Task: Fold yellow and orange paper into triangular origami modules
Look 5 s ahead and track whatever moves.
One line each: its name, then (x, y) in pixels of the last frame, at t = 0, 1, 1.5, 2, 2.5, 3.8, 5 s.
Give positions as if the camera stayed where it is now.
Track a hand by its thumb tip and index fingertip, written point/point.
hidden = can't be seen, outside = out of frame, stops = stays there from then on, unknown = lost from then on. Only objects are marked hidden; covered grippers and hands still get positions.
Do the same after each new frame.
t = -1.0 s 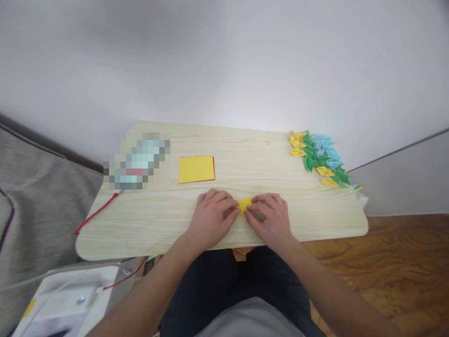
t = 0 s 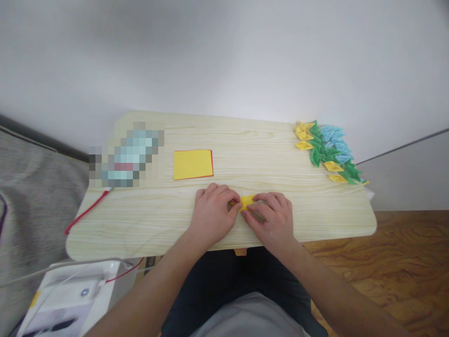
folded yellow origami paper: (246, 202) (242, 204) (243, 209) (246, 212) (246, 209) (243, 206) (287, 126)
left hand: (239, 203)/(238, 205) (233, 204)/(232, 202) (231, 206)/(232, 204) (240, 213)/(236, 198) (246, 211)/(243, 198) (233, 211)/(226, 200) (271, 107)/(258, 80)
right hand: (246, 210)/(249, 211) (246, 214)/(242, 207) (247, 220)/(245, 212) (251, 217)/(255, 202) (251, 216)/(261, 198) (253, 215)/(257, 203) (301, 111)/(298, 135)

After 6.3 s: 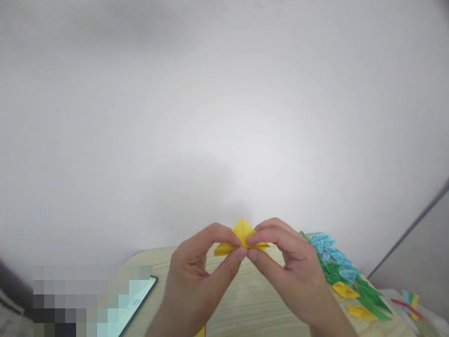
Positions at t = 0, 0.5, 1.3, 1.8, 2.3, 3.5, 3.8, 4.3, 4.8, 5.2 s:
folded yellow origami paper: (242, 235) (243, 236) (252, 237) (256, 238) (250, 236) (263, 226) (251, 242) (247, 237) (250, 230) (251, 229)
left hand: (240, 251)/(240, 246) (234, 248)/(232, 244) (241, 246)/(235, 235) (247, 247)/(247, 263) (239, 240)/(237, 266) (256, 247)/(252, 265) (245, 245)/(246, 231) (241, 238)/(241, 238) (245, 244)/(241, 238) (246, 245)/(243, 238)
right hand: (251, 251)/(247, 248) (255, 244)/(257, 241) (251, 246)/(254, 221) (253, 248)/(254, 249) (256, 241)/(251, 257) (262, 234)/(264, 245) (251, 250)/(251, 258) (260, 238)/(255, 239) (264, 237)/(260, 228) (259, 246)/(259, 242)

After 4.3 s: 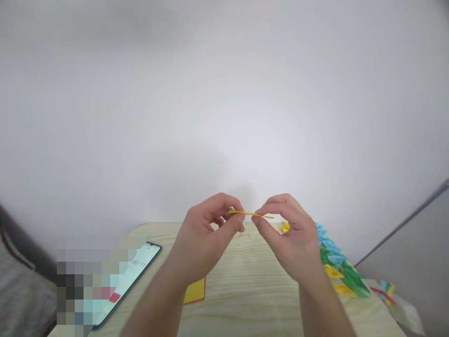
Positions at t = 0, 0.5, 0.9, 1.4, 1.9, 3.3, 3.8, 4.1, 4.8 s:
folded yellow origami paper: (249, 214) (253, 208) (256, 206) (252, 206) (248, 208) (252, 208) (255, 210) stops
left hand: (244, 215)/(243, 215) (248, 219)/(245, 213) (249, 220)/(247, 213) (246, 219)/(244, 217) (243, 217)/(238, 219) (243, 218)/(226, 216) (246, 219)/(230, 212) (250, 219)/(246, 215) (248, 220)/(246, 231)
right hand: (261, 216)/(257, 216) (265, 215)/(263, 207) (262, 221)/(262, 217) (265, 221)/(268, 216) (264, 227)/(269, 222) (267, 217)/(277, 218) (259, 218)/(264, 218) (259, 222)/(264, 227) (260, 217)/(263, 230)

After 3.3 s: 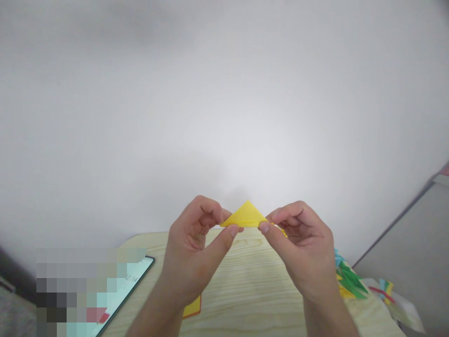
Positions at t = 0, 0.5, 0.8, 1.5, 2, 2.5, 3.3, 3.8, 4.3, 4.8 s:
folded yellow origami paper: (248, 215) (252, 217) (250, 218) (253, 217) (248, 215) (254, 215) (250, 213) (253, 213) (256, 221) (249, 238)
left hand: (239, 226)/(222, 225) (243, 227)/(226, 221) (247, 227)/(243, 223) (245, 228)/(243, 239) (241, 223)/(238, 237) (241, 221)/(240, 235) (237, 219)/(234, 235) (240, 216)/(236, 237) (243, 220)/(242, 236) (242, 219)/(253, 219)
right hand: (264, 224)/(274, 224) (256, 225)/(260, 225) (256, 230)/(261, 234) (257, 224)/(260, 237) (264, 217)/(261, 236) (257, 224)/(252, 227) (265, 215)/(263, 234) (254, 226)/(254, 226) (256, 231)/(258, 233) (252, 246)/(251, 246)

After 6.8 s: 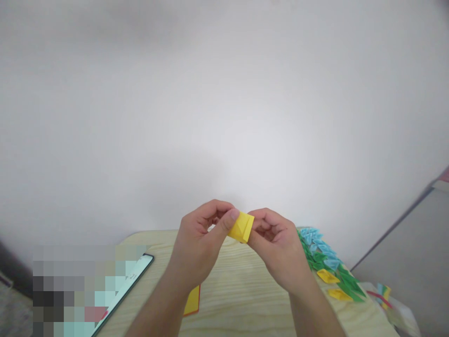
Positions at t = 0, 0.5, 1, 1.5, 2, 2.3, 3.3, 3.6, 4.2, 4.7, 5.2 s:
folded yellow origami paper: (241, 227) (249, 226) (248, 217) (245, 214) (242, 217) (240, 214) (240, 215) (240, 219) (243, 227) (242, 221) (243, 221)
left hand: (238, 212)/(238, 219) (237, 227)/(239, 221) (233, 233)/(244, 222) (232, 222)/(232, 210) (226, 224)/(234, 220) (224, 227)/(236, 224) (238, 227)/(240, 223) (236, 227)/(240, 219) (234, 231)/(243, 226) (237, 229)/(240, 227) (240, 227)/(236, 235)
right hand: (240, 230)/(242, 225) (254, 221)/(256, 216) (261, 215)/(261, 208) (254, 221)/(259, 214) (254, 223)/(260, 213) (253, 222)/(257, 218) (251, 230)/(254, 223) (254, 231)/(253, 227) (256, 234)/(257, 236) (253, 231)/(265, 231) (256, 225)/(260, 210)

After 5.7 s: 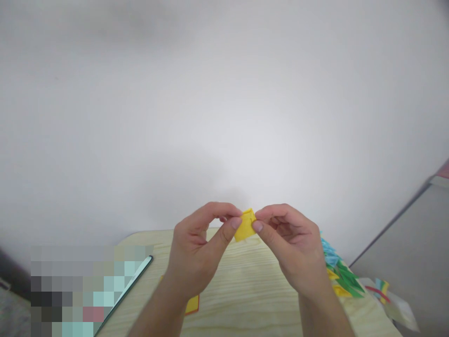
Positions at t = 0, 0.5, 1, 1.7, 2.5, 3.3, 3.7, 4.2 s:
folded yellow origami paper: (245, 226) (244, 225) (244, 224) (247, 233) (247, 224) (248, 216) (248, 232) (252, 226)
left hand: (238, 223)/(239, 216) (239, 225)/(243, 216) (240, 226)/(244, 217) (243, 226)/(243, 222) (244, 227)/(239, 242) (244, 226)/(241, 239) (245, 234)/(235, 250) (246, 232)/(246, 246)
right hand: (255, 224)/(257, 218) (255, 227)/(256, 218) (254, 224)/(256, 217) (256, 223)/(256, 223) (259, 217)/(259, 224) (252, 227)/(255, 238) (255, 225)/(252, 236) (245, 233)/(247, 245)

